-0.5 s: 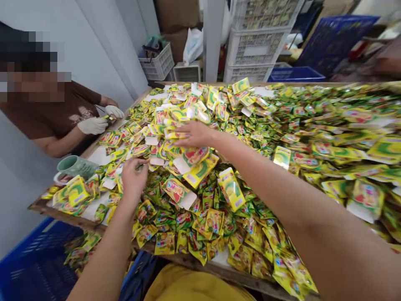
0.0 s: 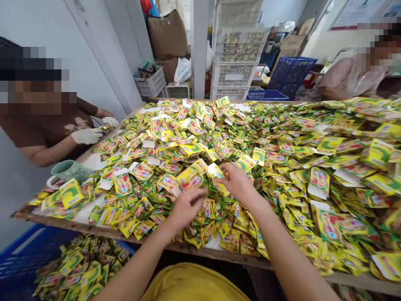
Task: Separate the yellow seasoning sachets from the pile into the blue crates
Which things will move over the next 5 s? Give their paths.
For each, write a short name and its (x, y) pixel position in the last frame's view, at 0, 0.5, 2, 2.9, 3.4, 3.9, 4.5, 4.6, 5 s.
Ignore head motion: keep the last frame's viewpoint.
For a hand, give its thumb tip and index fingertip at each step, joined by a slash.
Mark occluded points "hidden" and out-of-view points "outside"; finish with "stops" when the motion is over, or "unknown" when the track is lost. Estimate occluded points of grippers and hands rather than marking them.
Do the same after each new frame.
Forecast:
yellow watermelon-print carton: (217, 177) (222, 174) (203, 239) (204, 220) (208, 249) (208, 267) (202, 264) (203, 268) (199, 271)
yellow seasoning sachet: hidden hidden (213, 205) (220, 217) (225, 218) (212, 247) hidden hidden hidden
left hand: (200, 197)/(207, 191) (201, 200)/(203, 197) (209, 233)/(209, 223) (199, 225)/(199, 212) (218, 254)/(217, 238) (214, 270)/(215, 255) (202, 252)/(210, 247) (198, 247)/(209, 250) (197, 249)/(199, 247)
right hand: (219, 178)/(218, 170) (216, 183)/(226, 168) (212, 205)/(215, 201) (216, 218)/(216, 214) (220, 220)/(222, 218) (208, 250)/(213, 262) (214, 246)/(210, 248) (212, 248)/(211, 248) (205, 250)/(200, 250)

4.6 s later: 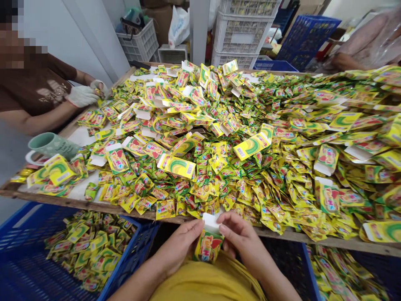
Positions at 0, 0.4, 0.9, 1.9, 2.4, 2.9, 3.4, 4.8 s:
yellow watermelon-print carton: (176, 166) (176, 166) (176, 166) (176, 166) (176, 166) (176, 166) (176, 166) (207, 206)
yellow-green seasoning sachet: hidden hidden hidden hidden (205, 181) (205, 191) (205, 192) (219, 195)
left hand: (207, 223)/(217, 224) (205, 224)/(206, 222) (208, 219)/(210, 223) (207, 242)/(214, 233) unknown
right hand: (220, 223)/(219, 223) (214, 226)/(208, 225) (213, 223)/(212, 224) (216, 238)/(212, 238) (211, 184)/(203, 182) (215, 200)/(205, 197) (210, 201)/(209, 189) (218, 195)/(217, 189)

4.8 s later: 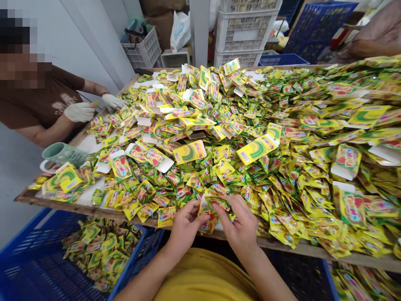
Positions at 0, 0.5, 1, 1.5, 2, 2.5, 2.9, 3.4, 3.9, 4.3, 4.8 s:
yellow watermelon-print carton: (207, 217) (210, 216) (211, 238) (202, 262) (199, 259) (204, 257) (203, 264) hidden hidden hidden hidden
yellow watermelon-print carton: (190, 151) (190, 151) (190, 151) (190, 151) (190, 151) (190, 151) (190, 151) (190, 151) (190, 151) (188, 176) (177, 157)
yellow-green seasoning sachet: (219, 205) (220, 206) (210, 230) hidden hidden hidden hidden hidden hidden hidden hidden
yellow seasoning sachet: hidden hidden hidden hidden hidden hidden hidden (226, 172) (230, 181) (239, 189) (247, 194)
left hand: (210, 215)/(208, 207) (210, 216)/(210, 209) (221, 244)/(218, 232) (205, 252)/(211, 244) (199, 239)/(203, 234) (206, 263)/(213, 255) (203, 261)/(209, 254) unknown
right hand: (218, 205)/(217, 198) (219, 207)/(221, 213) (218, 231)/(217, 238) (208, 248)/(206, 241) (205, 242)/(202, 237) (214, 260)/(206, 251) (213, 252)/(206, 248) (222, 176)/(221, 165) (227, 177)/(231, 172) (234, 189)/(240, 186) (248, 191)/(249, 184)

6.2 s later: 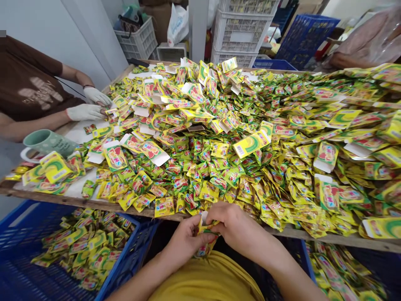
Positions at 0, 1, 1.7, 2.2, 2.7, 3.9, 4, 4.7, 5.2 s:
yellow watermelon-print carton: (204, 237) (201, 239) (202, 241) (201, 240) (202, 245) (102, 253) hidden hidden hidden
yellow-green seasoning sachet: hidden hidden hidden hidden hidden hidden (243, 172) (212, 191) (214, 199)
left hand: (219, 237)/(219, 225) (209, 233)/(212, 223) (212, 237)/(211, 224) (199, 221)/(210, 221) (200, 225)/(202, 222) (106, 241)/(102, 236) (97, 236)/(94, 233) (197, 191)/(204, 190) (145, 152)/(163, 146)
right hand: (218, 225)/(208, 229) (209, 216)/(206, 225) (208, 222)/(207, 225) (213, 222)/(214, 219) (208, 229)/(204, 225) (240, 175)/(231, 170) (244, 173)/(242, 169) (212, 191)/(211, 186) (213, 204)/(208, 199)

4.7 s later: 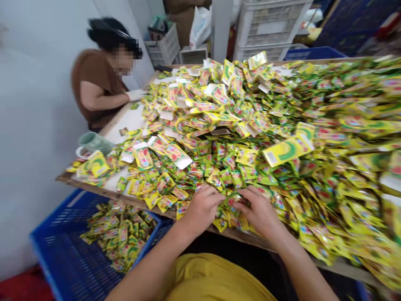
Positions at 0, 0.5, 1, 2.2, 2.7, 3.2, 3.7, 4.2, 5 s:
yellow watermelon-print carton: (178, 156) (178, 154) (230, 208) (229, 251) (230, 259) (228, 258) (226, 264) hidden hidden
yellow-green seasoning sachet: (233, 199) (236, 209) (247, 200) hidden hidden hidden hidden hidden hidden
yellow seasoning sachet: hidden hidden hidden hidden hidden hidden (236, 217) (231, 205) (279, 215)
left hand: (218, 198)/(225, 198) (167, 155)/(184, 148) (228, 213)/(229, 195) (226, 231)/(237, 231) (231, 245)/(232, 238) (230, 242)/(235, 238) (229, 257)/(232, 250) (130, 229)/(128, 222) (286, 158)/(288, 152)
right hand: (234, 200)/(232, 194) (235, 215)/(229, 208) (244, 201)/(240, 196) (242, 232)/(241, 231) (240, 244)/(231, 241) (233, 252)/(232, 241) (238, 250)/(231, 251) (228, 205)/(234, 208) (280, 211)/(277, 207)

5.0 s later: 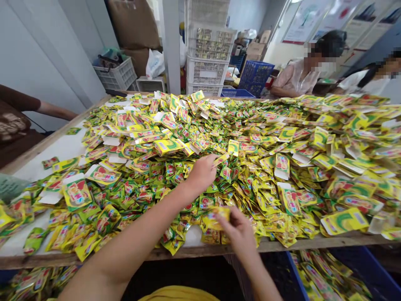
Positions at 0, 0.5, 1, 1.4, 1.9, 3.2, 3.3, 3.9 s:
yellow watermelon-print carton: (221, 160) (192, 231) (180, 274) (178, 273) (177, 279) hidden hidden hidden
yellow seasoning sachet: (217, 217) (208, 222) (180, 253) hidden hidden hidden hidden hidden
green seasoning sachet: hidden hidden hidden hidden hidden (179, 228) (177, 226) (180, 218)
left hand: (217, 168)/(219, 164) (191, 232)/(190, 233) (187, 273)/(189, 248) (172, 252)/(185, 246) (174, 253)/(180, 250) (135, 240)/(127, 249) (135, 238)/(128, 251) (175, 219)/(174, 219)
right hand: (217, 214)/(217, 210) (203, 223)/(206, 230) (185, 250)/(179, 247) (193, 248)/(189, 241) (183, 255)/(179, 253) (176, 230)/(176, 222) (173, 229)/(178, 221) (176, 223)/(182, 212)

